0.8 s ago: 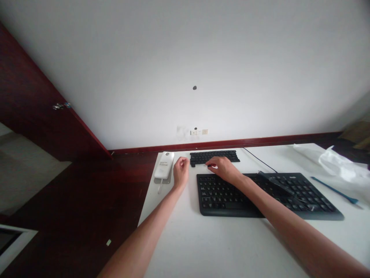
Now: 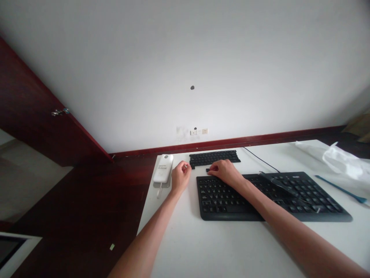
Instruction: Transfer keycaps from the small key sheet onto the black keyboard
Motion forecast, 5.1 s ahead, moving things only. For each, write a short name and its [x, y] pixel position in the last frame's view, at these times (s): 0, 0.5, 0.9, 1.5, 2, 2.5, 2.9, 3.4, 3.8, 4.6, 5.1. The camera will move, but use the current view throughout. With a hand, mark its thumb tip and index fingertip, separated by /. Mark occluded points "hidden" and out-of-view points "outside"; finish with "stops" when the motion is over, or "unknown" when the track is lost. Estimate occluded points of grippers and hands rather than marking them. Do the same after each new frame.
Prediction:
black keycap: [208, 170] [201, 167] [199, 167] stops
black keycap: hidden hidden hidden hidden hidden hidden hidden [220, 166] [214, 170] [206, 169] [203, 167]
right hand: [209, 171]/[210, 172] [203, 168]/[203, 170] [201, 168]/[202, 169] [201, 168]/[201, 169] [201, 168]/[201, 169] [218, 185]/[215, 185] [221, 206]/[214, 211] [221, 167]/[213, 167] [216, 171]/[212, 167] [209, 170]/[209, 172] [205, 168]/[206, 170]

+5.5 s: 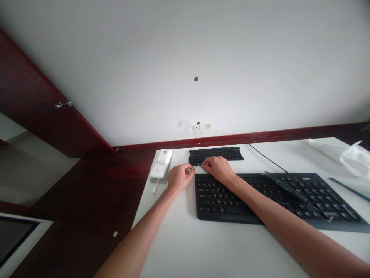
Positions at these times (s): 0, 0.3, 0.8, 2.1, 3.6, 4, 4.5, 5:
black keycap: hidden hidden hidden [218, 166] [204, 164] stops
right hand: [204, 165]/[204, 166] [203, 164]/[203, 166] [205, 165]/[205, 165] [220, 169]/[216, 167] [208, 165]/[209, 166] stops

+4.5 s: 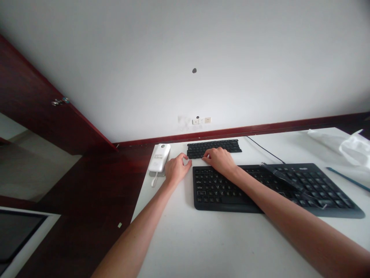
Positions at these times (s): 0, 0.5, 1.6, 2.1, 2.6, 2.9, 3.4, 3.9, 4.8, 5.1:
left hand: [190, 161]/[187, 160] [190, 161]/[188, 161] [191, 160]/[187, 161] [193, 162]/[191, 163] stops
right hand: [204, 157]/[205, 158] [204, 157]/[205, 158] [207, 157]/[207, 159] [204, 157]/[206, 158] [201, 158]/[207, 158] [201, 157]/[206, 158] [201, 157]/[206, 158] [201, 157]/[206, 158] [201, 158]/[207, 158] [206, 154]/[212, 153]

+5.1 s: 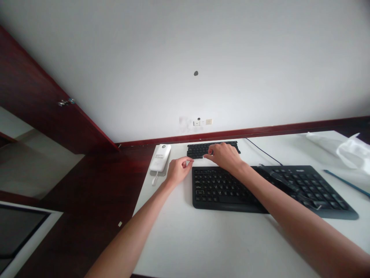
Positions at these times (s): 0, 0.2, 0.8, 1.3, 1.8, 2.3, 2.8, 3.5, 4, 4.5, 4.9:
black keycap puller: [282, 181] [282, 181] [280, 179] [288, 167] [298, 162] [295, 180] [288, 195] [290, 200] [293, 204] [291, 202] [289, 201]
left hand: [192, 163]/[193, 164] [194, 165]/[196, 165] [204, 171]/[208, 172] [243, 196]/[244, 189] [240, 205]/[242, 195] [240, 203]/[245, 195] [243, 204]/[244, 198] [242, 204]/[245, 199] [242, 202]/[244, 200] stops
right hand: [205, 155]/[211, 154] [216, 150]/[219, 151] [281, 181]/[282, 175] [288, 172]/[287, 167] [303, 160]/[290, 157] [292, 183]/[286, 175] [282, 198]/[281, 189] [279, 202]/[280, 196] [284, 204]/[283, 199] [284, 204]/[282, 198] [283, 203]/[280, 195]

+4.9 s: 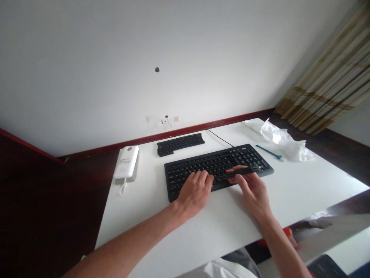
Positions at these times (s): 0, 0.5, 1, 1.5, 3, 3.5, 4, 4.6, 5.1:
black keycap puller: [240, 172] [237, 171] [234, 175] [226, 165] [237, 176] [225, 166] [231, 180] [230, 170] [230, 175]
left hand: [209, 183]/[212, 181] [209, 183]/[211, 182] [209, 183]/[213, 178] [211, 183]/[213, 180] [216, 185]/[216, 179] stops
right hand: [237, 175]/[234, 170] [234, 175]/[233, 170] [226, 179]/[225, 174] [217, 177]/[218, 171] [227, 181]/[224, 176] [217, 175]/[215, 172] [220, 184]/[217, 182] [221, 176]/[219, 173] [220, 180]/[218, 177]

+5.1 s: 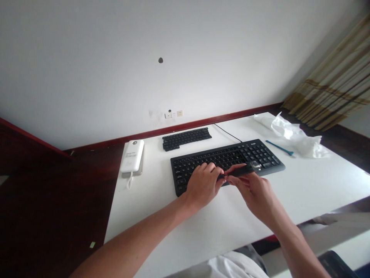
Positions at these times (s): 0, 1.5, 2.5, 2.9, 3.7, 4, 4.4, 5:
black keycap puller: [240, 171] [244, 172] [250, 176] [235, 161] [242, 190] [244, 200] [247, 182] [233, 156]
right hand: [230, 176]/[227, 173] [232, 178]/[230, 175] [238, 178]/[237, 173] [228, 169]/[226, 166] [230, 188]/[227, 181] [231, 192]/[231, 187] [233, 183]/[231, 177] [225, 165]/[226, 161]

